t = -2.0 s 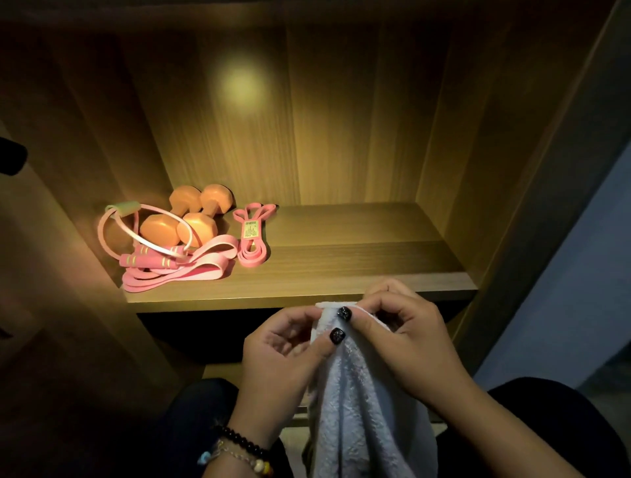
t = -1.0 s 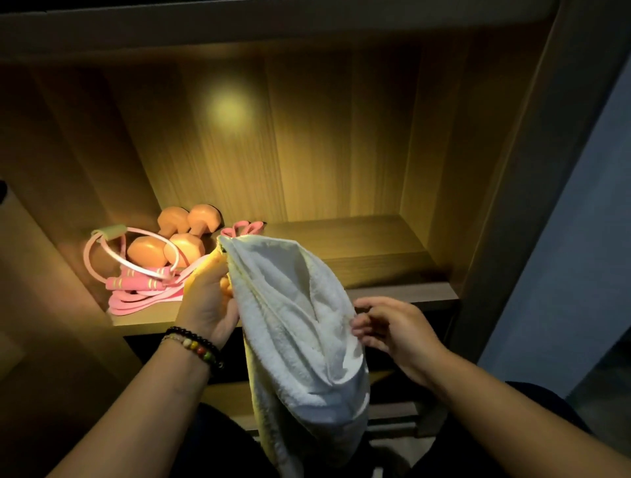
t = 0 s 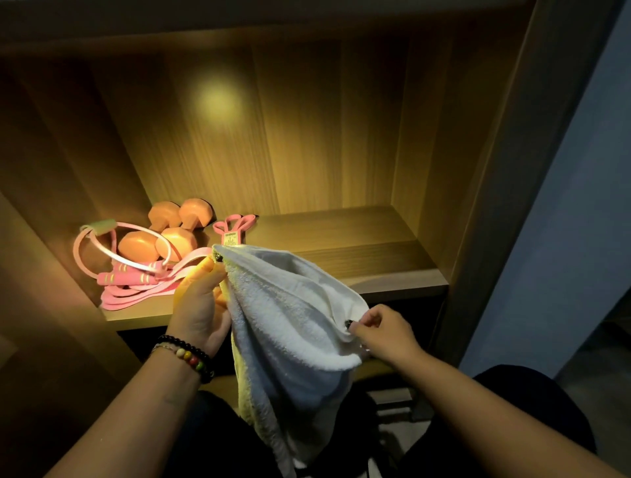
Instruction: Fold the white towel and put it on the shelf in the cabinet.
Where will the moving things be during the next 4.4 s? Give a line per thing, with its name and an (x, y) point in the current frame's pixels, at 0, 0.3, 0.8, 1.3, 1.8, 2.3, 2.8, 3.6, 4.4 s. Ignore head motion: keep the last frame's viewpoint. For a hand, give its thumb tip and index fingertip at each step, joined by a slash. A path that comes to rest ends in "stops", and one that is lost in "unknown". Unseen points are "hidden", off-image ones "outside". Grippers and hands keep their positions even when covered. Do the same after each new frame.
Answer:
white towel: (294, 340) (285, 349) (293, 352) (284, 366) (287, 349) (336, 309) (299, 327) (244, 277) (465, 197)
left hand: (237, 260)/(238, 251) (226, 275)/(231, 262) (225, 286)/(223, 273) (223, 300)/(225, 284) (213, 289)/(217, 277) (203, 231)/(200, 240) (169, 229)/(166, 237) (80, 216)/(57, 205) (162, 52)/(165, 24)
right hand: (352, 328)/(360, 329) (345, 346)/(347, 344) (366, 355)/(365, 351) (338, 397)/(343, 395) (357, 342)/(387, 334) (382, 213)/(392, 206) (378, 234)/(398, 229) (317, 121)/(332, 131) outside

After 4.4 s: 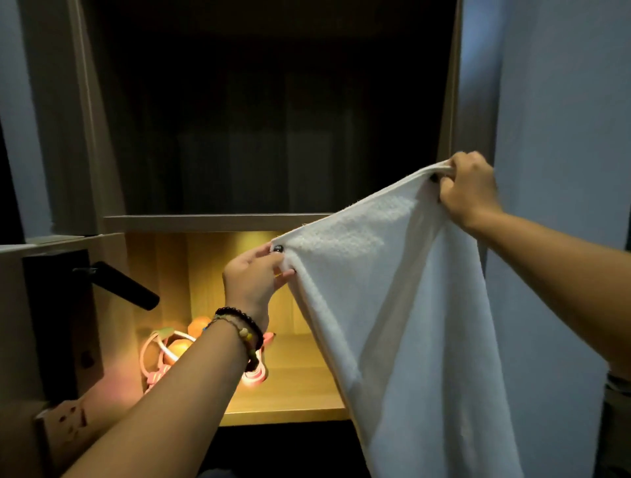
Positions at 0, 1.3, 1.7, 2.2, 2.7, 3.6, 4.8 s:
white towel: (409, 325) outside outside outside outside outside outside
left hand: (279, 258)/(279, 246) (205, 456)/(218, 477) (228, 421)/(226, 431) (199, 382)/(200, 397) (172, 429)/(165, 458) (359, 471)/(332, 475) (415, 425)/(423, 417)
right hand: (447, 174)/(449, 173) (222, 399)/(213, 398) (282, 409)/(277, 393) (304, 415)/(309, 439) (318, 400)/(326, 404) outside (431, 414)/(423, 422)

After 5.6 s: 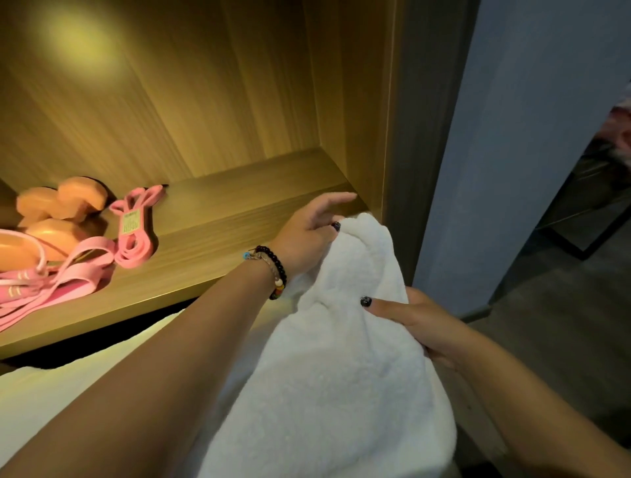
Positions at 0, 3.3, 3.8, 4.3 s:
white towel: (311, 379) (184, 397) (149, 414) (132, 448)
left hand: (333, 231)/(356, 194) (57, 388)/(58, 365) (87, 379)/(130, 378) (58, 376)/(84, 376)
right hand: (355, 299)/(358, 285) (100, 291)/(94, 290) outside/(35, 342) (92, 412)/(121, 375)

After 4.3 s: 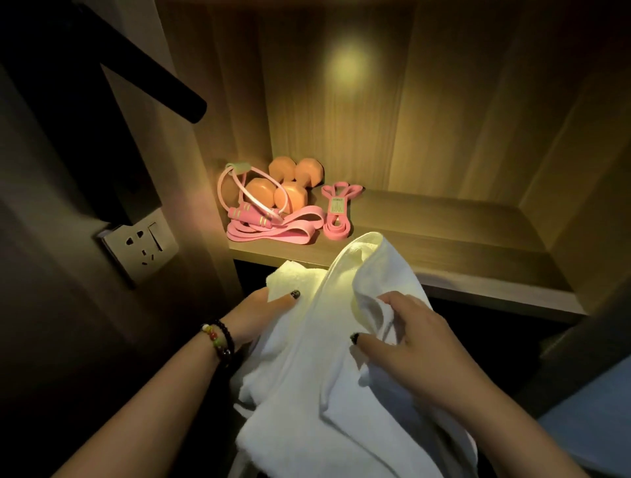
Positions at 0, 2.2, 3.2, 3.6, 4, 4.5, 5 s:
white towel: (340, 370) (337, 362) (426, 382) (335, 385) (277, 402) (278, 404) (297, 366)
left hand: (300, 291)/(305, 300) (334, 309)/(339, 304) (330, 304)/(338, 303) (317, 316)/(307, 308) (270, 343)/(266, 308) (316, 288)/(304, 317) (281, 285)/(287, 258)
right hand: (355, 330)/(369, 316) (386, 345)/(377, 365) (527, 221)/(514, 225) (377, 259)/(374, 266) (298, 332)/(307, 333) (306, 371)/(305, 364) (275, 405)/(254, 383)

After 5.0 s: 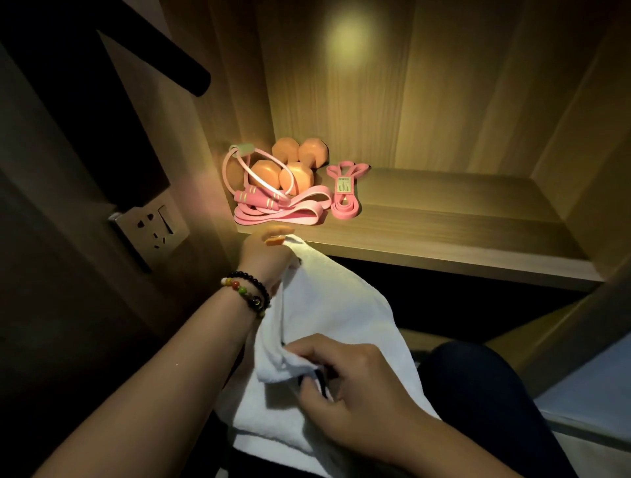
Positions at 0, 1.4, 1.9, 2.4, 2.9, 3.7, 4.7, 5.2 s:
white towel: (315, 340) (303, 359) (322, 372) (366, 353) (472, 226) (457, 249) (446, 243) (448, 246)
left hand: (293, 264)/(298, 237) (269, 276)/(255, 273) (301, 312)/(288, 325) (331, 294)/(330, 266) (387, 193)/(367, 180) (446, 217)/(441, 194) (399, 233)/(362, 258) (404, 258)/(390, 267)
right hand: (298, 376)/(276, 356) (314, 360)/(323, 321) (373, 338)/(358, 354) (407, 333)/(426, 315) (536, 182)/(573, 163) (462, 214)/(476, 191) (475, 238)/(503, 225) (522, 237)/(554, 243)

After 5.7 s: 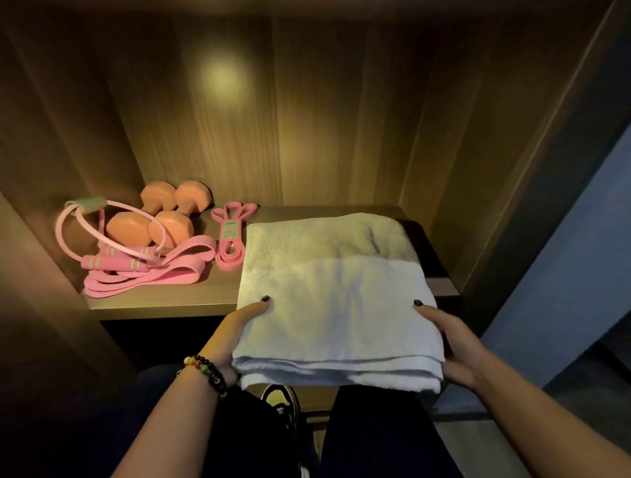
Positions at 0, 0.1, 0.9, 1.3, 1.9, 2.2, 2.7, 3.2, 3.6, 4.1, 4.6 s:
white towel: (337, 301) (337, 300) (327, 289) (349, 291) (305, 277) (318, 301) (309, 317) (310, 313) (326, 300) (385, 256) (400, 221)
left hand: (272, 294)/(274, 294) (264, 290)/(273, 289) (254, 296)/(264, 302) (311, 326)/(321, 310) (302, 290)/(312, 293) (301, 311)/(301, 298) (281, 307)/(285, 305) (288, 323)/(296, 313) (308, 310)/(313, 305) (371, 247)/(366, 268) (386, 224)/(385, 236)
right hand: (405, 313)/(392, 317) (401, 330)/(383, 328) (391, 305)/(393, 293) (400, 272)/(377, 223) (329, 394)/(307, 321) (365, 280)/(343, 250) (269, 245)/(260, 228) (301, 228)/(303, 211) (343, 324)/(373, 285) (408, 258)/(401, 236) (406, 234)/(406, 252)

